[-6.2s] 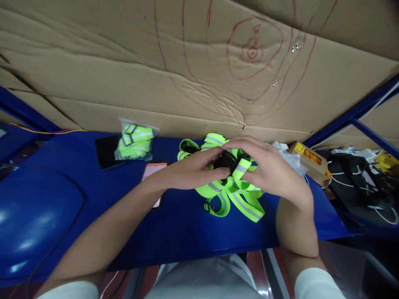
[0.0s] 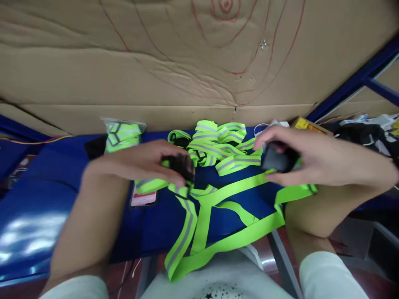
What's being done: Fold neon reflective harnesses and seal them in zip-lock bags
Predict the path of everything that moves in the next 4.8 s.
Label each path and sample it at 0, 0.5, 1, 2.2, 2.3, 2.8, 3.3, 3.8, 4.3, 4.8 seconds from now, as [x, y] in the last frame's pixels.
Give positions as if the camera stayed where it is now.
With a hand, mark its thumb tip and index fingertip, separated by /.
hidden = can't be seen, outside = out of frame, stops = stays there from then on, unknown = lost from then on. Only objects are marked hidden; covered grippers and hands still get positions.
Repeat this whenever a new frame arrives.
neon reflective harness with black buckle: [212, 212] [202, 222] [201, 219] [196, 185] [197, 187] [199, 200] [203, 197] [205, 201] [187, 185] [190, 181]
left hand: [184, 183]/[184, 177] [208, 224]/[202, 205] [214, 212]/[226, 198] [178, 114]/[189, 123] [187, 129]/[194, 127] [205, 153]/[200, 120] [212, 148]/[211, 134] [226, 164]/[235, 154] [186, 124]/[215, 133] [199, 142]/[210, 139]
right hand: [272, 164]/[263, 147] [233, 206]/[207, 186] [224, 205]/[203, 190] [209, 150]/[190, 140] [202, 146]/[194, 141] [205, 124]/[196, 131] [198, 145]/[190, 127] [214, 147]/[222, 121] [220, 151]/[194, 149] [200, 150]/[197, 106]

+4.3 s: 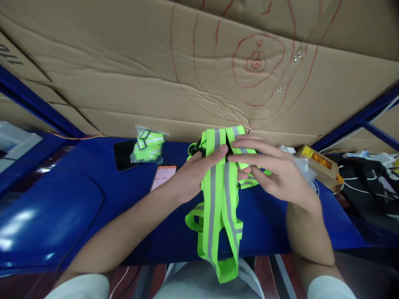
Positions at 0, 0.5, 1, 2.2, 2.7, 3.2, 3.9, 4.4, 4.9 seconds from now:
neon reflective harness with black buckle: [219, 191] [219, 188] [223, 188] [222, 190] [228, 179] [227, 182] [236, 178] [242, 157] [265, 142]
left hand: [228, 143]/[240, 151] [236, 157]/[236, 156] [236, 158]/[243, 156] [229, 166]/[236, 156] [239, 169]/[236, 153] [239, 175]/[233, 157] [209, 168]/[245, 171] [239, 186]/[242, 171] [235, 182]/[236, 167]
right hand: [250, 166]/[232, 162] [230, 164]/[230, 130] [240, 150]/[237, 159] [231, 151]/[229, 140] [239, 151]/[238, 129] [233, 159]/[230, 135] [258, 167]/[242, 155] [256, 146]/[262, 128] [286, 133]/[301, 112]

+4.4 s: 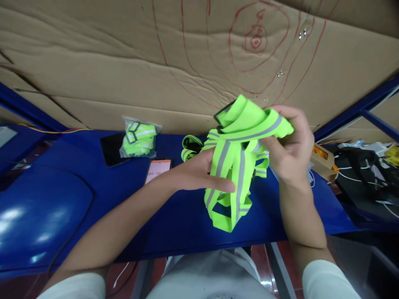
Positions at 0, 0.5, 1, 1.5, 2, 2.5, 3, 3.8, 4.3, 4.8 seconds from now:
neon reflective harness with black buckle: [240, 149] [265, 132] [311, 122] [284, 128] [292, 128] [324, 121] [325, 119] [243, 157] [236, 163] [226, 169]
left hand: [237, 181]/[240, 164] [233, 175]/[233, 160] [229, 168]/[230, 158] [231, 183]/[236, 170] [221, 189]/[227, 182] [215, 152]/[212, 151] [219, 145]/[216, 141] [223, 154]/[231, 128] [226, 152]/[212, 152] [220, 139]/[221, 127]
right hand: [256, 137]/[263, 116] [290, 122]/[307, 98] [346, 107]/[370, 93] [309, 116]/[323, 95] [325, 114]/[343, 91] [362, 108]/[387, 88] [363, 103]/[394, 84] [270, 137]/[272, 116] [251, 136]/[251, 119] [241, 146]/[233, 121]

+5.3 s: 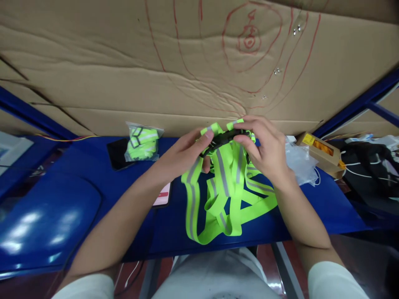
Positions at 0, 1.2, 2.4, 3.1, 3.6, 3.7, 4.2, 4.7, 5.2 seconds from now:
neon reflective harness with black buckle: [224, 174] [263, 181] [244, 162] [248, 162] [239, 164] [240, 164] [250, 171] [246, 168] [244, 166]
left hand: [214, 132]/[222, 144] [285, 136]/[280, 57] [250, 132]/[251, 110] [257, 151]/[255, 120] [256, 139]/[249, 125] [254, 139]/[246, 124] [270, 159]/[266, 151] [254, 129]/[263, 138] [258, 145]/[260, 135]
right hand: [233, 141]/[228, 129] [287, 119]/[272, 109] [257, 128]/[253, 121] [265, 129]/[260, 114] [247, 162]/[249, 108] [251, 160]/[252, 107] [287, 150]/[277, 137] [275, 148]/[262, 138] [261, 142]/[253, 121]

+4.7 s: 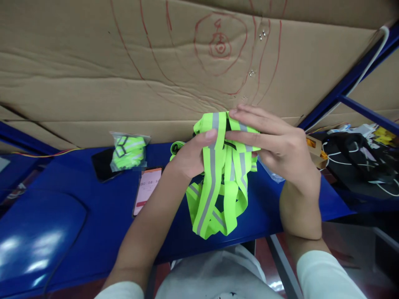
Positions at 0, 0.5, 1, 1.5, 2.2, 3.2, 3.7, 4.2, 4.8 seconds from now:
neon reflective harness with black buckle: [221, 166] [223, 165] [223, 165] [226, 167] [225, 160] [227, 160] [226, 150] [214, 149] [222, 144]
left hand: [222, 128]/[238, 137] [234, 143]/[238, 133] [234, 149]/[234, 138] [193, 128]/[237, 108] [234, 155]/[236, 122] [238, 148]/[244, 144] [237, 152]/[235, 138] [222, 131]/[228, 127] [226, 144]/[230, 132]
right hand: [247, 145]/[230, 136] [235, 140]/[228, 121] [227, 136]/[221, 122] [241, 145]/[221, 145] [221, 161]/[215, 148] [253, 178]/[231, 127] [229, 143]/[221, 120] [230, 151]/[209, 131] [225, 140]/[225, 120]

